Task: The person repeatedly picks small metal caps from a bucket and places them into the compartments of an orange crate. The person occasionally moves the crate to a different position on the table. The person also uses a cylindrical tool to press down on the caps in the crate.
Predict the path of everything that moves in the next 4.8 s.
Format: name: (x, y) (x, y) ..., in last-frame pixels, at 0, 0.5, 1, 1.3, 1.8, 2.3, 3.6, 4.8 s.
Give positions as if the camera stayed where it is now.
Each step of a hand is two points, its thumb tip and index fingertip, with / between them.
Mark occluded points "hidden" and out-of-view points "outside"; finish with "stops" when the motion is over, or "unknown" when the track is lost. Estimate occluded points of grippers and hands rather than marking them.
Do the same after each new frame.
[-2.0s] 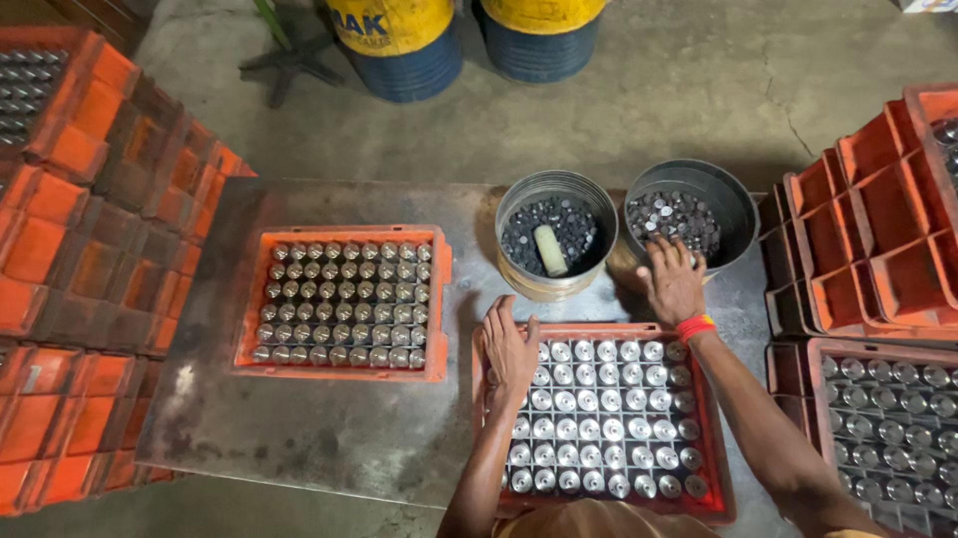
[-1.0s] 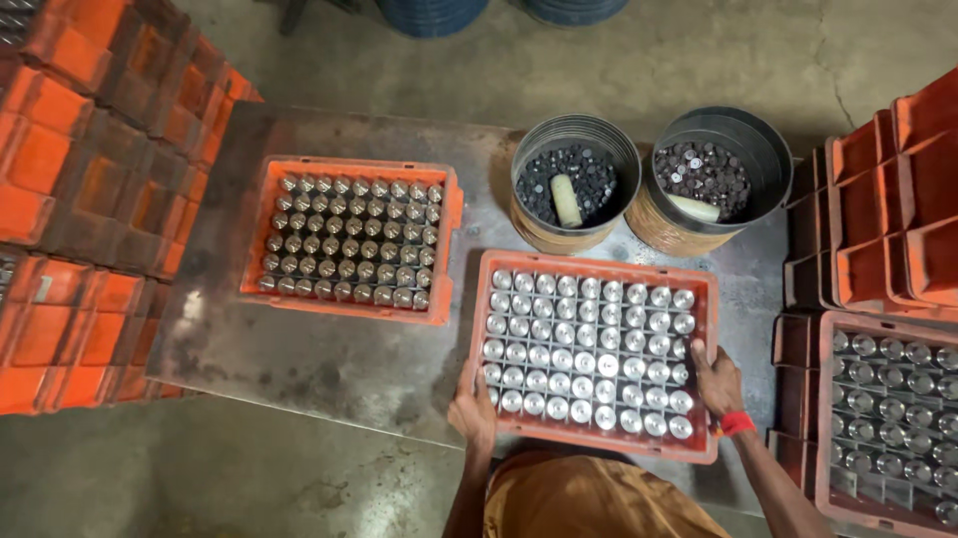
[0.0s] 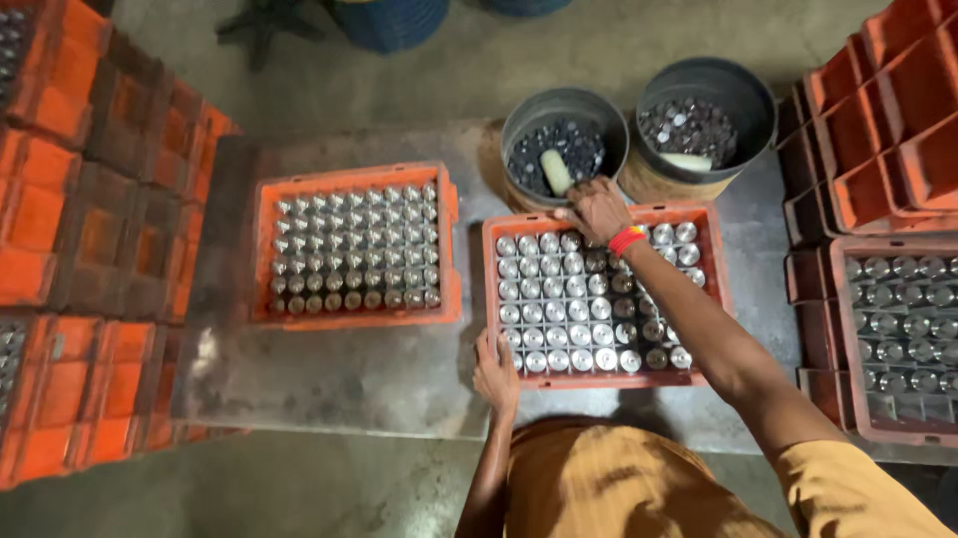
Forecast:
cream cylindrical tool: (555, 172) (555, 172) (555, 172) (520, 153) (523, 163) stops
handful of small black caps: hidden hidden hidden hidden hidden (601, 171) (555, 372) (493, 392)
left hand: (503, 336)/(489, 328) (506, 338)/(490, 332) (504, 339)/(490, 333) (505, 337)/(492, 331) (503, 335)/(488, 328) (507, 336)/(490, 330) (563, 340)/(577, 357) (483, 371)/(497, 372)
right hand: (554, 213)/(568, 197) (527, 192)/(533, 190) (531, 189)/(527, 177) (520, 201)/(520, 183) (519, 187)/(518, 181) (604, 130)/(590, 136) (610, 364)/(610, 352) (552, 359)/(549, 341)

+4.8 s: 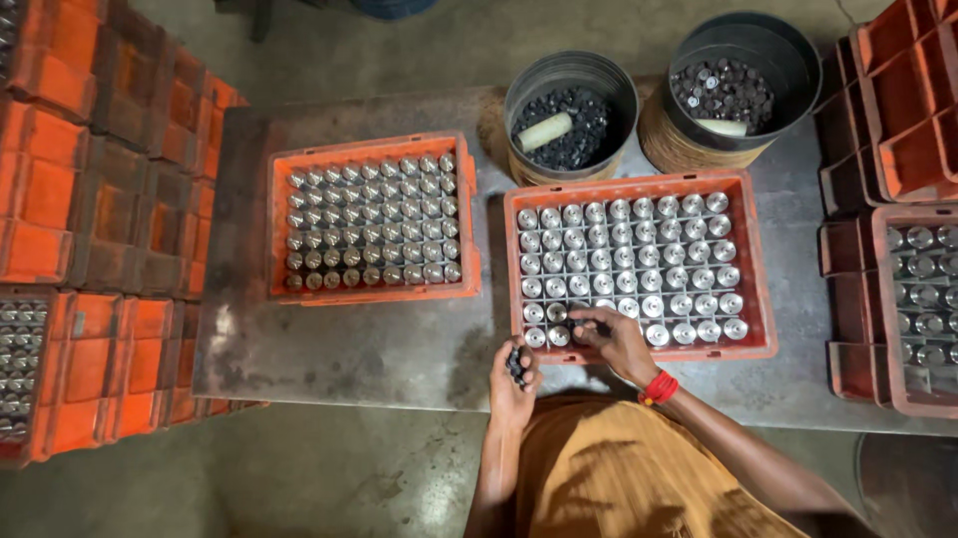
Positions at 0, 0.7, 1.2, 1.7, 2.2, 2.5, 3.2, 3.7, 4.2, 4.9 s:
handful of small black caps: (516, 366) (531, 360) (486, 372) (514, 359) (522, 360) (526, 362) (542, 354) (581, 361) (566, 354) (579, 356)
left hand: (507, 345)/(520, 346) (522, 338)/(539, 340) (473, 354)/(484, 347) (509, 336)/(519, 325) (514, 340)/(524, 340) (520, 335)/(531, 330) (535, 331)/(542, 330) (576, 333)/(592, 332) (560, 326)/(575, 329) (570, 332)/(582, 338)
right hand: (577, 333)/(574, 315) (589, 338)/(587, 320) (549, 349)/(534, 339) (548, 339)/(540, 317) (568, 344)/(561, 329) (558, 341)/(556, 336) (583, 340)/(575, 333) (605, 339)/(598, 330) (601, 347)/(600, 326) (629, 348)/(627, 339)

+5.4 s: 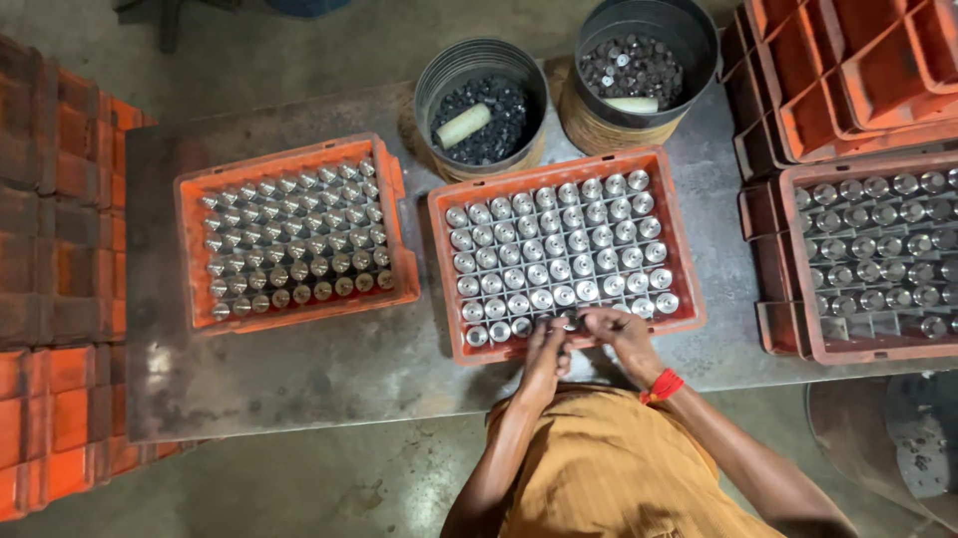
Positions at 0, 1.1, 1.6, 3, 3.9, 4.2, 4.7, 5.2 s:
handful of small black caps: hidden hidden hidden hidden hidden (533, 192) (539, 259) (545, 320)
left hand: (558, 322)/(568, 320) (550, 322)/(554, 317) (574, 320)/(577, 306) (447, 311)/(423, 315) (443, 302)/(428, 305) (464, 302)/(451, 293) (563, 283)/(584, 281) (540, 295)/(553, 290)
right hand: (585, 322)/(579, 317) (627, 317)/(625, 310) (613, 319)/(615, 299) (537, 152)/(528, 138) (461, 97)/(456, 93) (524, 152)/(516, 165) (562, 302)/(563, 293) (680, 302)/(681, 303)

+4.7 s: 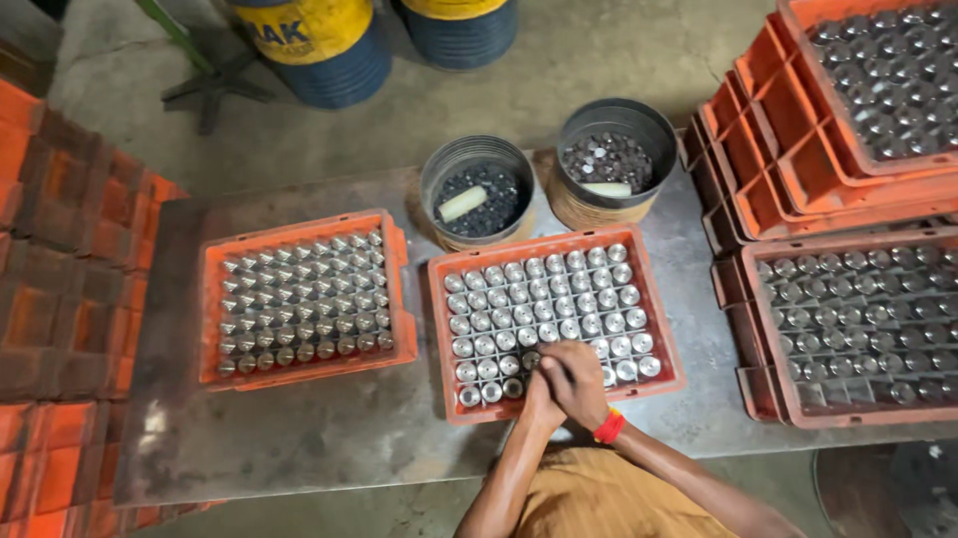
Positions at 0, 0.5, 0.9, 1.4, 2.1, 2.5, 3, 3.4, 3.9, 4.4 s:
handful of small black caps: (528, 322) (534, 381) (534, 382) (495, 395) (465, 403) (466, 415) (474, 412) (503, 415) (483, 417) (513, 410)
left hand: (550, 344)/(570, 343) (529, 355)/(542, 352) (528, 358)/(542, 352) (488, 372)/(498, 367) (455, 390)/(460, 374) (454, 395)/(466, 392) (463, 387)/(475, 379) (497, 389)/(505, 382) (479, 388)/(485, 378) (513, 388)/(514, 383)
right hand: (548, 361)/(548, 352) (661, 365)/(662, 367) (646, 373)/(643, 362) (517, 373)/(513, 365) (476, 381)/(473, 377) (497, 378)/(483, 367) (488, 373)/(483, 362) (522, 375)/(518, 370) (515, 381)/(507, 370) (520, 393)/(516, 387)

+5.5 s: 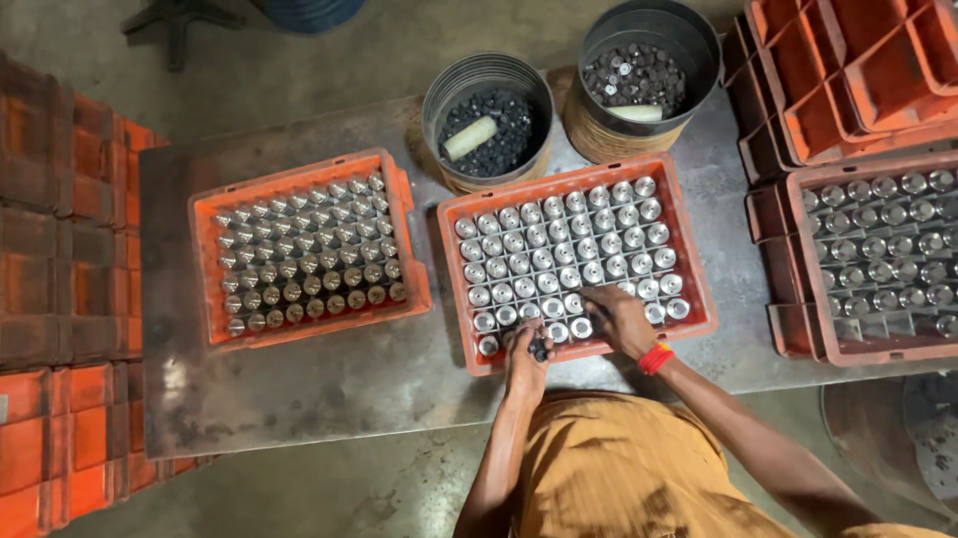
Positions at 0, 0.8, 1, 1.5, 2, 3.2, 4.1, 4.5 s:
handful of small black caps: (537, 348) (564, 351) (549, 345) (522, 358) (527, 357) (539, 357) (567, 356) (549, 348)
left hand: (528, 326)/(538, 321) (568, 327)/(571, 322) (541, 322)/(551, 322) (505, 333)/(519, 339) (511, 334)/(525, 340) (525, 333)/(540, 340) (573, 328)/(578, 319) (544, 328)/(556, 324)
right hand: (586, 306)/(581, 293) (584, 325)/(578, 325) (610, 298)/(597, 299) (574, 317)/(573, 312) (571, 318)/(573, 311) (607, 308)/(600, 293) (605, 315)/(601, 308) (635, 306)/(620, 293)

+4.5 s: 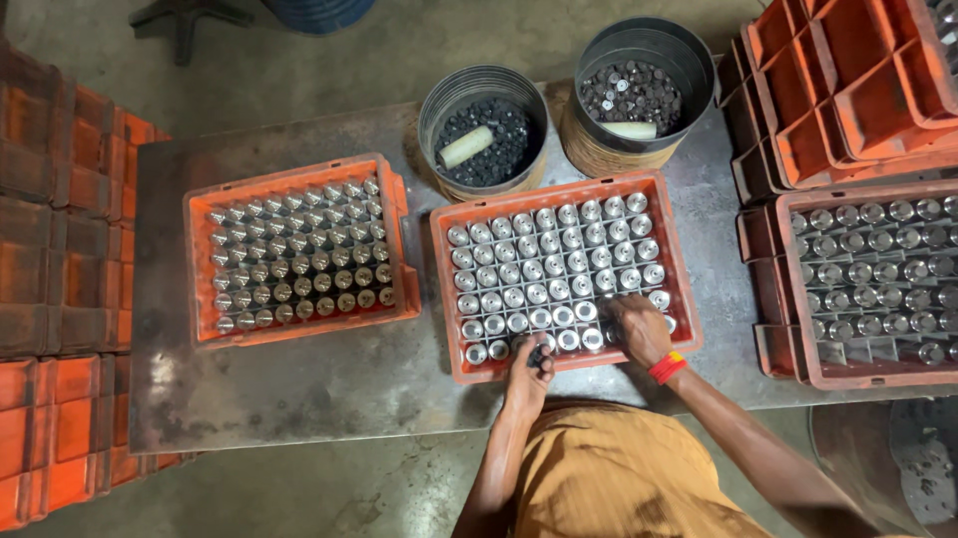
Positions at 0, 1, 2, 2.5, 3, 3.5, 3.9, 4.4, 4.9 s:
handful of small black caps: (536, 359) (554, 359) (564, 355) (570, 352) hidden hidden hidden hidden hidden
left hand: (531, 339)/(543, 335) (547, 329)/(568, 345) (558, 337)/(565, 332) (580, 342)/(582, 334) (554, 339)/(561, 339) (530, 290)/(532, 285) (503, 162)/(489, 138) (524, 170)/(517, 146) (511, 105)/(499, 120)
right hand: (623, 321)/(608, 307) (642, 312)/(637, 297) (668, 309)/(656, 294) (621, 335)/(613, 310) (661, 290)/(648, 274) (668, 277)/(669, 260) (671, 302)/(673, 284) stops

